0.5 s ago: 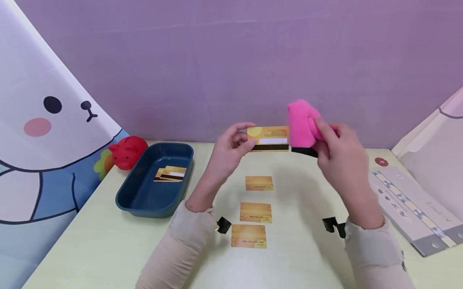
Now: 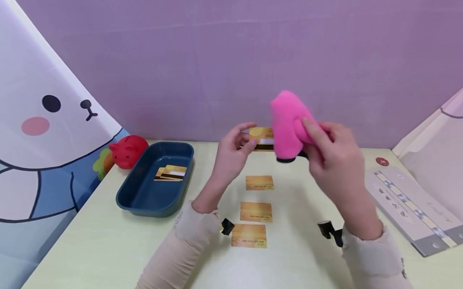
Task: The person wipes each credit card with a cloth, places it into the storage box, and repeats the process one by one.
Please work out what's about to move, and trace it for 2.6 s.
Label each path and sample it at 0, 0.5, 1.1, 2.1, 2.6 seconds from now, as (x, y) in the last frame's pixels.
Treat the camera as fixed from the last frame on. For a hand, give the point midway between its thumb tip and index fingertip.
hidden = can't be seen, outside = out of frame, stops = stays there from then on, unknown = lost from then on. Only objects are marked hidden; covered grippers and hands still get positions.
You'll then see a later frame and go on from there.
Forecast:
pink cloth with black trim: (291, 126) (269, 141) (273, 139) (297, 128) (311, 121)
gold credit card: (267, 139) hidden hidden (276, 141) (277, 139)
right hand: (303, 130) (271, 149) (280, 146) (309, 131) (323, 126)

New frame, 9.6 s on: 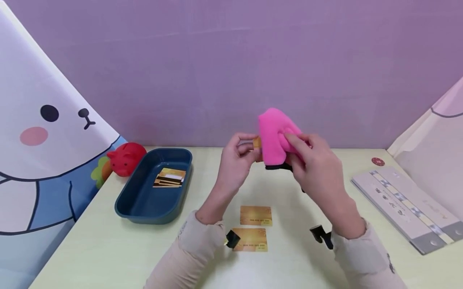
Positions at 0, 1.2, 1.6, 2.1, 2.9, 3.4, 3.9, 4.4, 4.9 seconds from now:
pink cloth with black trim: (277, 138) (312, 125) (314, 122) (282, 133) (289, 135) (308, 126) (267, 142) (273, 141) (302, 130)
gold credit card: (258, 145) (261, 145) (256, 137) (260, 142) (268, 149) (266, 144) (269, 146) (273, 148) (276, 151)
left hand: (257, 144) (249, 142) (245, 137) (254, 140) (259, 144) (252, 139) (258, 145) (260, 148) (262, 146)
right hand: (286, 144) (326, 127) (327, 126) (293, 139) (298, 139) (318, 130) (272, 152) (281, 147) (312, 133)

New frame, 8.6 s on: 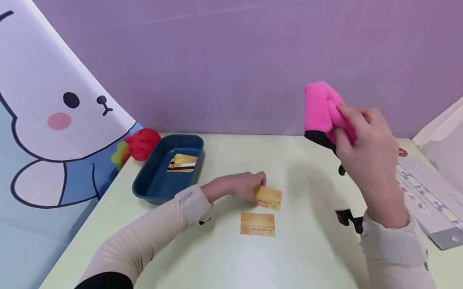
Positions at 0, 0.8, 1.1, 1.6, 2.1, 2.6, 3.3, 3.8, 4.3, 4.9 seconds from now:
pink cloth with black trim: (324, 114) (356, 104) (315, 114) (279, 130) (293, 126) (323, 118) (274, 134) (285, 129) (305, 124) (328, 115)
gold credit card: (268, 197) (285, 130) (286, 135) (279, 137) (273, 138) (278, 129) hidden hidden (283, 139) (274, 131)
left hand: (259, 196) (271, 126) (275, 131) (274, 133) (269, 132) (262, 124) (276, 146) (273, 138) (271, 133) (260, 129)
right hand: (339, 114) (370, 108) (329, 119) (282, 140) (302, 130) (334, 118) (280, 142) (297, 134) (317, 126) (340, 117)

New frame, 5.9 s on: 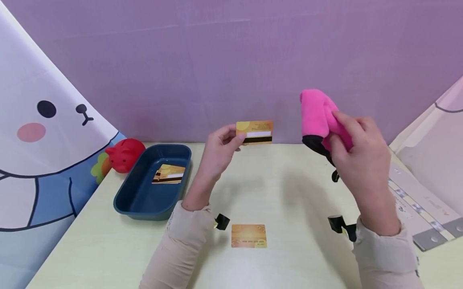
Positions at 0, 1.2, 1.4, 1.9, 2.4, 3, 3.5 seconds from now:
pink cloth with black trim: (320, 120) (281, 131) (295, 128) (303, 121) (265, 141) (278, 134) (300, 127)
gold credit card: (255, 132) (262, 144) (271, 140) (266, 137) (263, 140) (260, 143) (271, 141)
left hand: (245, 132) (262, 141) (259, 137) (253, 134) (257, 148) (260, 141) (256, 135)
right hand: (334, 121) (291, 137) (305, 131) (314, 127) (270, 149) (287, 139) (310, 130)

